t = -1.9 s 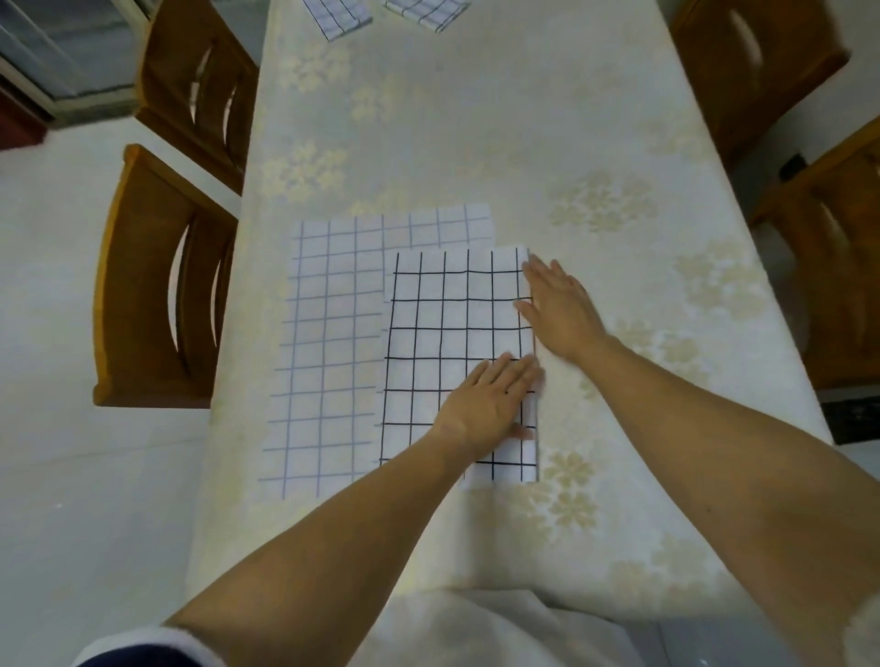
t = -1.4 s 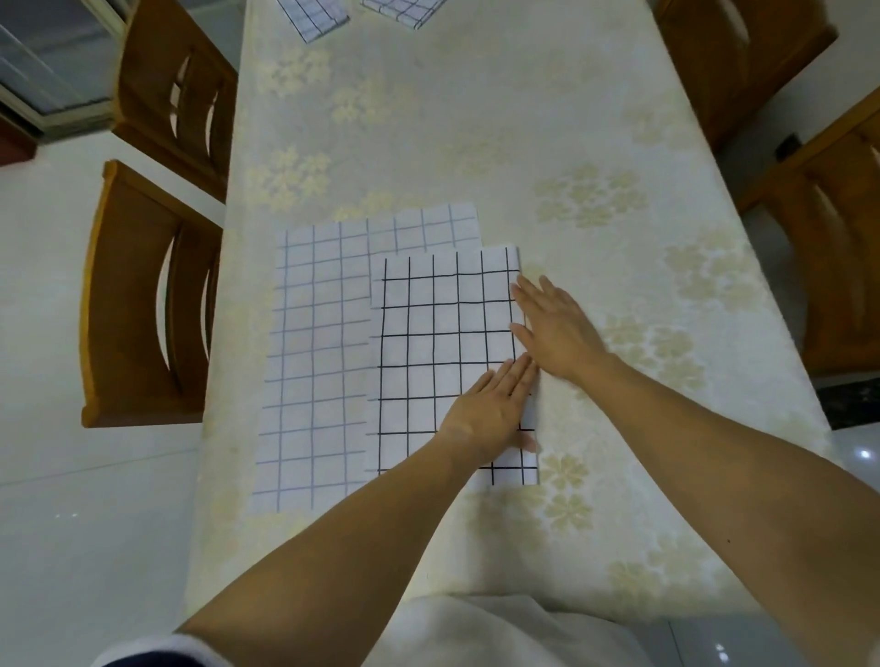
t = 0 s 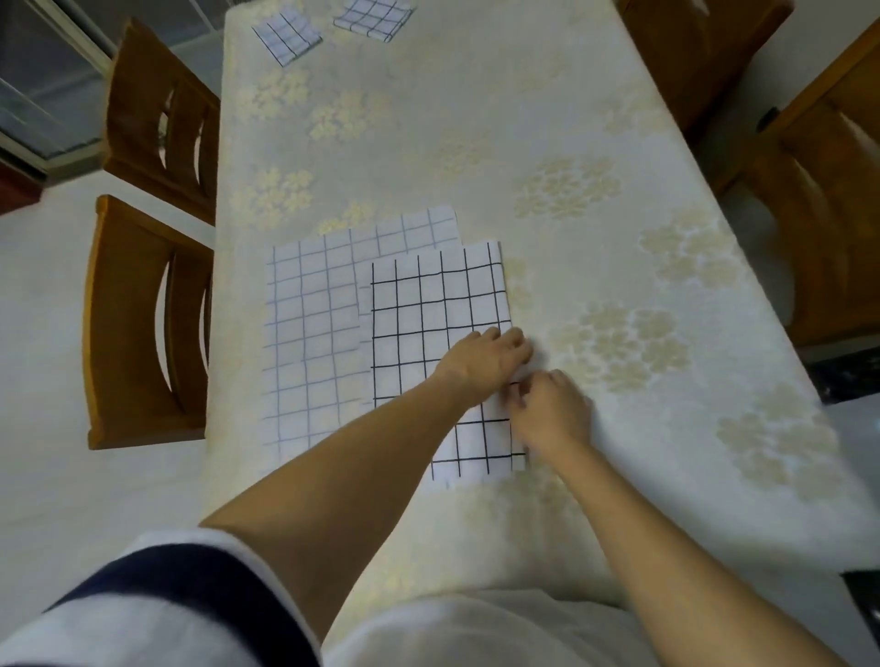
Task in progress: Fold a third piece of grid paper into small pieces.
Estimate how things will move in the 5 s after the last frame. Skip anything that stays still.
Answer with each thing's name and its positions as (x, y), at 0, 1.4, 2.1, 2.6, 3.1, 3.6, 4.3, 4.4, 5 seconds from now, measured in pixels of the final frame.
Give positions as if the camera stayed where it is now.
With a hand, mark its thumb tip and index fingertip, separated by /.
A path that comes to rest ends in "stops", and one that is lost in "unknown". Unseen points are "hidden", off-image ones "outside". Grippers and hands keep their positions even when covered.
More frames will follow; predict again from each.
white paper with black grid: (443, 360) (505, 360) (501, 363) (501, 363) (501, 363) (505, 360) (498, 357) (493, 356) (433, 370)
left hand: (487, 366)/(519, 348) (466, 338)/(458, 299) (466, 354)/(452, 317) (423, 367)/(401, 327) (425, 357)/(388, 314) (488, 395)/(462, 308) (504, 405)/(471, 297) (506, 401)/(471, 298) (375, 392)/(368, 358)
right hand: (513, 388)/(524, 391) (479, 331)/(480, 286) (471, 349)/(476, 308) (526, 328)/(543, 285) (541, 302)/(559, 262) (572, 291)/(604, 294) (543, 295)/(557, 266) (522, 298)/(534, 265) (359, 385)/(372, 327)

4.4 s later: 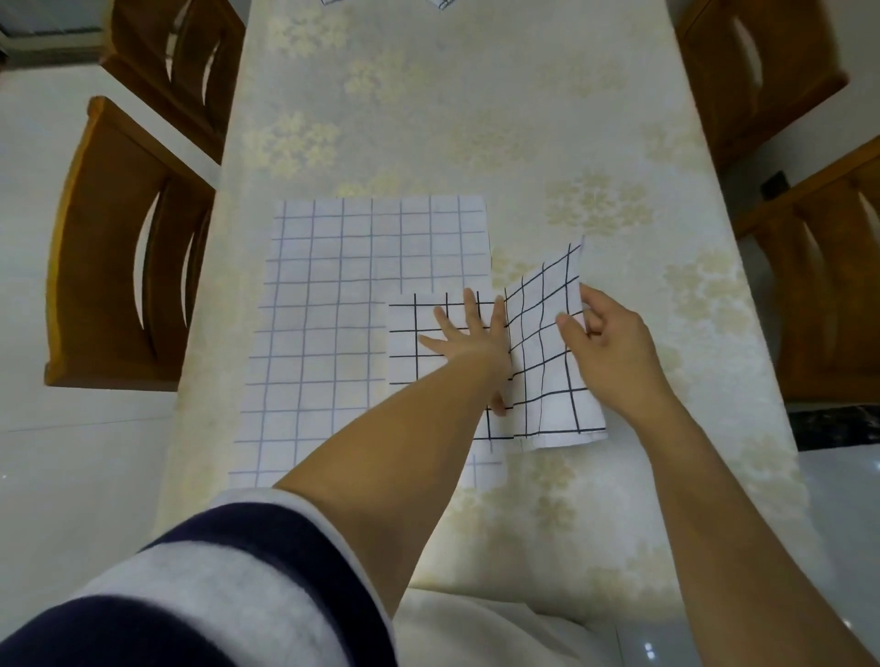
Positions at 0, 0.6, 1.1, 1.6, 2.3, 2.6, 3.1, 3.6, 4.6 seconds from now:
white paper with black grid: (512, 363) (445, 365) (450, 373) (451, 373) (449, 370) (448, 374) stops
left hand: (510, 409)/(493, 298) (377, 377)/(375, 339) (394, 380)/(377, 339) (457, 337)/(453, 296) (457, 366)/(451, 329) (445, 363)/(433, 323) (450, 327)/(446, 303) (425, 372)/(428, 331) (487, 336)/(490, 330)
right hand: (563, 312)/(577, 281) (368, 368)/(391, 309) (429, 392)/(438, 347) (466, 347)/(470, 299) (470, 377)/(482, 339) (494, 392)/(524, 354) (434, 406)/(481, 355) (495, 414)/(527, 370) (498, 370)/(508, 373)

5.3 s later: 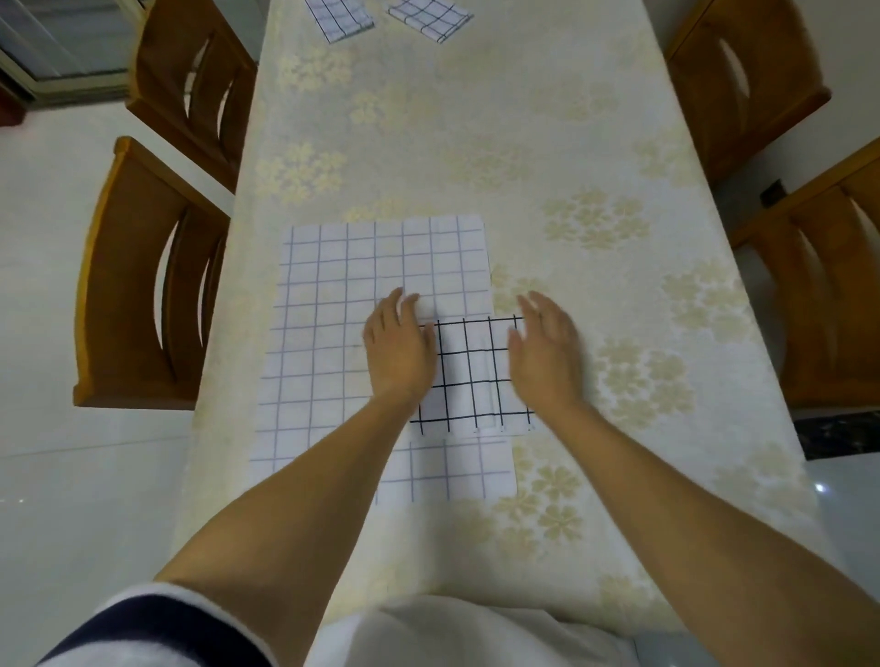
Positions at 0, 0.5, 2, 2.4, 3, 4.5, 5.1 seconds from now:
white paper with black grid: (470, 375) (470, 372) (458, 368) (430, 374) (442, 385) (476, 386) (461, 390)
left hand: (428, 323)/(413, 299) (406, 369)/(390, 331) (487, 416)/(450, 316) (380, 336)/(377, 314) (451, 344)/(465, 330) (420, 340)/(404, 369) (418, 372)/(404, 335)
right hand: (517, 332)/(524, 302) (526, 368)/(546, 331) (482, 342)/(482, 324) (404, 374)/(430, 328) (465, 363)/(480, 382) (505, 341)/(518, 344) (490, 376)/(507, 335)

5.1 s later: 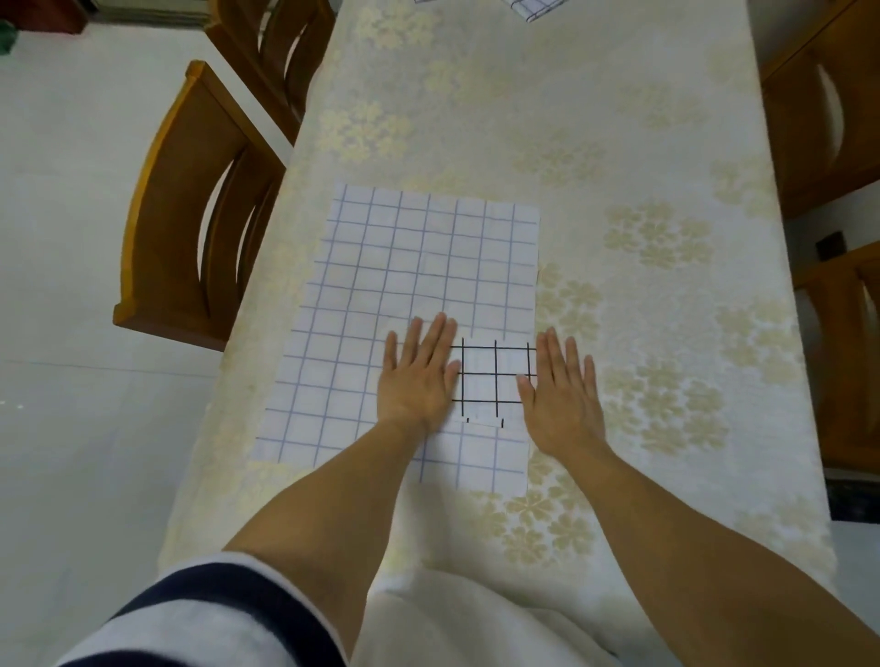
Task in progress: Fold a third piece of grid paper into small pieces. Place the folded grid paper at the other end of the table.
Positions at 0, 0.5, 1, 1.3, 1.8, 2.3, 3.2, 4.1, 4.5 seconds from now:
white paper with black grid: (492, 384) (492, 383) (481, 385) (317, 380) outside outside outside outside outside
left hand: (454, 358)/(445, 318) (482, 373)/(465, 325) (446, 359)/(437, 364) (216, 334)/(244, 329) outside outside outside outside outside
right hand: (525, 375)/(549, 338) (510, 377)/(523, 337) (510, 366)/(517, 362) (363, 330)/(377, 333) outside outside outside outside outside

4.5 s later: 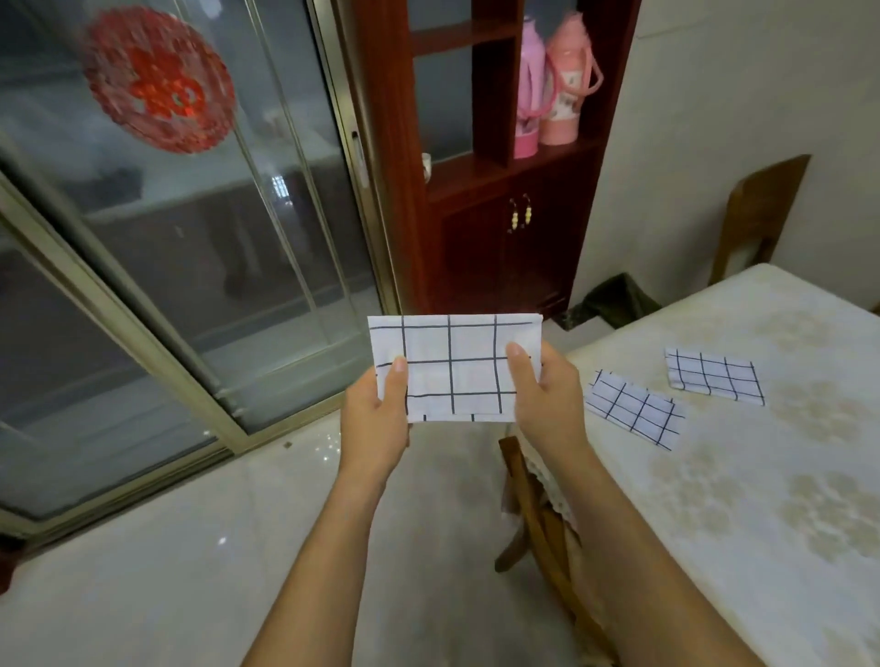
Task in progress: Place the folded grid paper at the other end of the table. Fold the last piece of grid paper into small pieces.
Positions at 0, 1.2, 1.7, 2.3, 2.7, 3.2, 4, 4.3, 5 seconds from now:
white paper with black grid: (455, 367) (499, 194) (607, 190) (718, 221) (792, 261) (810, 336) (787, 362) (800, 361) (800, 361)
left hand: (397, 356)/(422, 365) (470, 169)/(478, 176) (579, 166)/(585, 173) (701, 185)/(703, 192) (784, 210)/(773, 221) (849, 282)/(849, 290) (819, 326)/(852, 332) (771, 313)/(779, 320) (554, 340)/(557, 351)
right hand: (515, 342)/(501, 338) (526, 183)/(525, 185) (633, 176)/(628, 185) (731, 203)/(718, 207) (810, 250)/(782, 261) (797, 318)/(790, 323) (761, 336)/(756, 344) (719, 320)/(719, 329) (498, 332)/(492, 345)

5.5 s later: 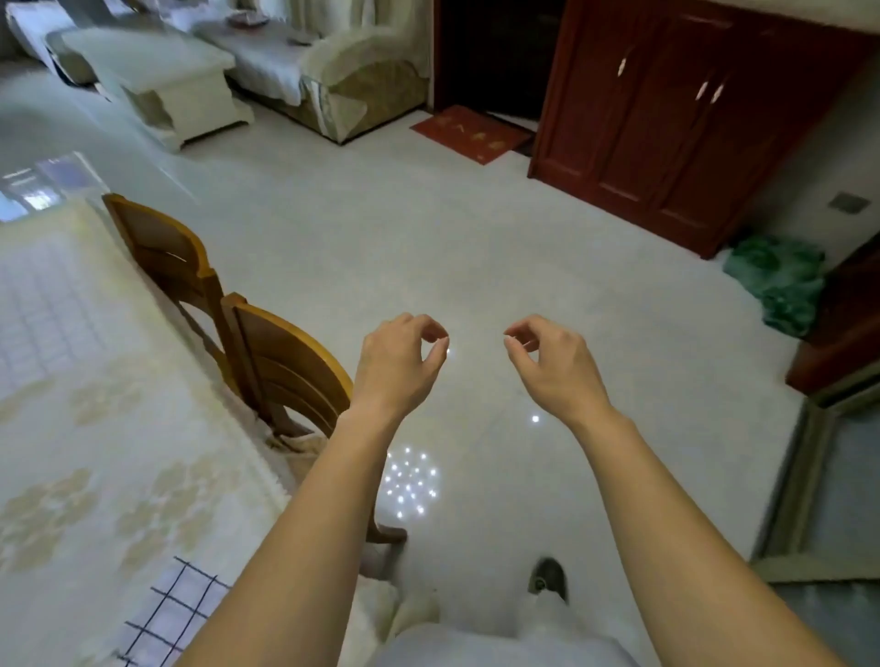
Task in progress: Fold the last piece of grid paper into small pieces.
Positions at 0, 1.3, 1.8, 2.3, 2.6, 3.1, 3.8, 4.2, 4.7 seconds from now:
left hand: (446, 334)/(443, 332) (316, 145)/(313, 148) (197, 161)/(196, 164) (117, 130)/(117, 134) (58, 125)/(58, 131) outside outside outside outside
right hand: (510, 340)/(510, 339) (351, 136)/(351, 139) (215, 149)/(216, 154) (135, 126)/(136, 133) (84, 117)/(85, 123) outside outside outside outside

